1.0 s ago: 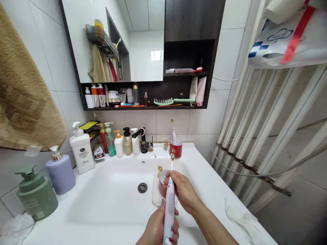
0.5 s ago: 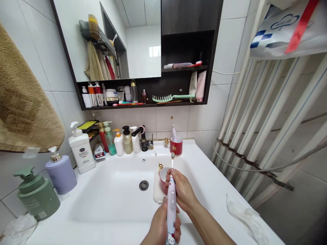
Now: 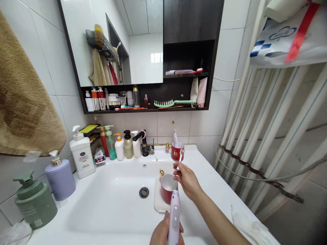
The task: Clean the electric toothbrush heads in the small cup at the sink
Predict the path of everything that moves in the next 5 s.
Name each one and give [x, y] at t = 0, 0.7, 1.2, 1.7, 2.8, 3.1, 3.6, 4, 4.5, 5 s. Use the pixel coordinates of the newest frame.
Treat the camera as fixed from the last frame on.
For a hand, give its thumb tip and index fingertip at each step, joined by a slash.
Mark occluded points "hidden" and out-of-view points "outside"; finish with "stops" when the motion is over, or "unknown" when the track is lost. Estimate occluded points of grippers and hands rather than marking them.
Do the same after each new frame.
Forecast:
Hello Kitty electric toothbrush handle: [174, 219] hidden hidden [176, 218] [178, 225] stops
white toothbrush head, grayish bristles: [180, 159] [164, 156] stops
white toothbrush head, yellow bristles: [155, 157] [155, 157] [154, 156] [180, 170] [180, 174] [179, 174] [179, 174] [177, 175] [178, 175] [179, 176]
right hand: [177, 163]/[174, 167] [164, 156]/[164, 157] [155, 159]/[154, 159] [179, 173]/[180, 180] [179, 176]/[179, 185] [178, 178]/[176, 188] [177, 178]/[175, 190] [176, 181]/[173, 193] [176, 183]/[173, 195] [178, 175]/[176, 187]

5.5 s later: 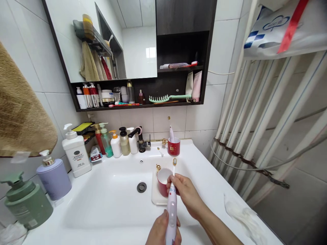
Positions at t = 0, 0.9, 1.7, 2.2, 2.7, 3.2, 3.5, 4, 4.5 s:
Hello Kitty electric toothbrush handle: [171, 215] [169, 165] [196, 140] [192, 136] stops
pink and blue electric toothbrush handle: [172, 135] [172, 135] [172, 135] [172, 135] [173, 153] [170, 162] [175, 183] [171, 202] [175, 208]
red cup with gold ornament: [164, 182] [168, 184] [196, 152] [193, 147] stops
red cup with gold ornament: [174, 146] [174, 146] [174, 146] [174, 146] [176, 167] [171, 186] [166, 185] [165, 182] [165, 182]
white toothbrush head, yellow bristles: [174, 169] [173, 141] [198, 122] [192, 122] stops
white toothbrush head, yellow bristles: [170, 122] [170, 122] [170, 122] [170, 122] [171, 133] [174, 131] [176, 136] [174, 158] [173, 159]
left hand: [165, 208]/[181, 225] [167, 188]/[167, 182] [195, 151]/[195, 150] [187, 144]/[188, 140] [174, 168]/[176, 165] [167, 194]/[172, 183] [163, 181]/[168, 181] [168, 201]/[177, 213] [167, 201]/[182, 218]
right hand: [172, 173]/[169, 183] [168, 157]/[168, 158] [195, 135]/[193, 139] [191, 134]/[189, 136] [175, 149]/[174, 145] [172, 148]/[169, 144] [175, 159]/[169, 157] [173, 169]/[168, 173] [173, 168]/[169, 171]

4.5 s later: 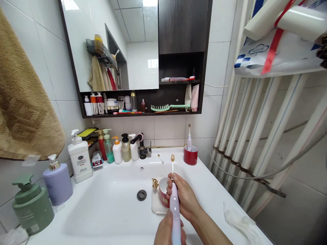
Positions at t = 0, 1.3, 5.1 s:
white toothbrush head, grayish bristles: [160, 158] [160, 158] [180, 171]
white toothbrush head, yellow bristles: [173, 165] [160, 157] [157, 158]
right hand: [173, 174]/[170, 177] [159, 155]/[160, 156] [178, 179]/[178, 189]

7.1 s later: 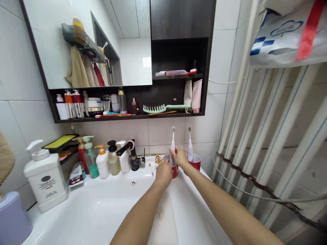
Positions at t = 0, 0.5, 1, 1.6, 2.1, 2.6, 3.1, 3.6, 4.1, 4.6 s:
Hello Kitty electric toothbrush handle: [190, 151] [190, 151] [190, 151] [190, 151] [190, 151] [199, 165] [163, 205] [164, 210] outside outside
red cup with gold ornament: [194, 163] [194, 163] [194, 163] [194, 163] [191, 168] [197, 182] [163, 233] [159, 239] [155, 224] [155, 224]
white toothbrush head, yellow bristles: [190, 134] [190, 134] [190, 134] [190, 134] [190, 134] [199, 141] [167, 171] [169, 180] [132, 186] [160, 200]
left hand: [172, 171]/[174, 169] [175, 166]/[176, 160] [178, 154]/[158, 127] [144, 154]/[163, 183] [162, 227]/outside [163, 231]/outside [167, 208]/[164, 196] [165, 205]/[165, 202] [140, 232]/[145, 229] outside
right hand: [171, 150]/[170, 151] [174, 149]/[174, 146] [186, 156]/[199, 126] [191, 160]/[184, 189] [190, 164]/[193, 159] [196, 182]/[198, 181] [164, 232]/[160, 222] [162, 232]/[156, 219] [161, 220]/[159, 207] [158, 217]/[153, 222]

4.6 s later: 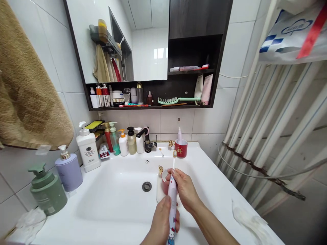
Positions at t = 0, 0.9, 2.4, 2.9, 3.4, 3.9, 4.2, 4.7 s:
Hello Kitty electric toothbrush handle: [172, 208] [174, 205] [163, 193] [174, 207] [174, 208] [171, 208] stops
white toothbrush head, yellow bristles: [174, 161] [173, 162] [166, 152] stops
white toothbrush head, yellow bristles: [161, 152] [161, 152] [171, 156] [180, 166] [176, 166] [175, 167] stops
left hand: [167, 194]/[178, 207] [169, 194]/[180, 209] [161, 191]/[173, 207] [167, 201]/[180, 219] [167, 201]/[180, 218] [160, 198]/[177, 215] [161, 199]/[177, 216] [162, 200]/[177, 217]
right hand: [173, 170]/[169, 174] [173, 166]/[170, 170] [168, 160]/[167, 164] [177, 168]/[178, 176] [174, 170]/[177, 178] [172, 173]/[175, 181] [173, 172]/[173, 181] [171, 174]/[173, 185]

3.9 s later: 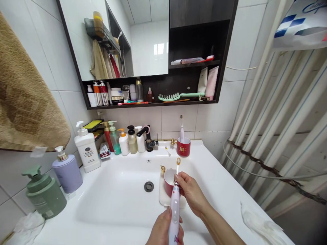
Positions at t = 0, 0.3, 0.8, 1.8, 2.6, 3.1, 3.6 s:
Hello Kitty electric toothbrush handle: [175, 215] [175, 216] [174, 217] [182, 167] [208, 149] [205, 138] [202, 133]
pink and blue electric toothbrush handle: [182, 135] [182, 135] [182, 135] [182, 135] [182, 135] [182, 135] [183, 148]
red cup with gold ornament: [170, 183] [170, 183] [170, 183] [174, 187] [208, 164] [205, 149] [199, 148]
red cup with gold ornament: [183, 147] [183, 147] [183, 147] [183, 147] [183, 147] [183, 147] [186, 160]
white toothbrush head, grayish bristles: [181, 121] [181, 121] [181, 121] [181, 121] [181, 121] [181, 121] [182, 130]
white toothbrush head, yellow bristles: [178, 169] [177, 169] [176, 170] [197, 135] [211, 127] [208, 122] [204, 121]
left hand: [162, 203]/[181, 220] [163, 203]/[181, 221] [164, 205]/[181, 223] [171, 182]/[172, 181] [208, 166]/[206, 162] [199, 147]/[202, 144] [185, 160]/[187, 158]
right hand: [175, 175]/[178, 183] [176, 174]/[176, 184] [173, 176]/[176, 188] [184, 158]/[181, 161] [206, 143]/[204, 149] [203, 134]/[201, 138] [197, 137]/[198, 134]

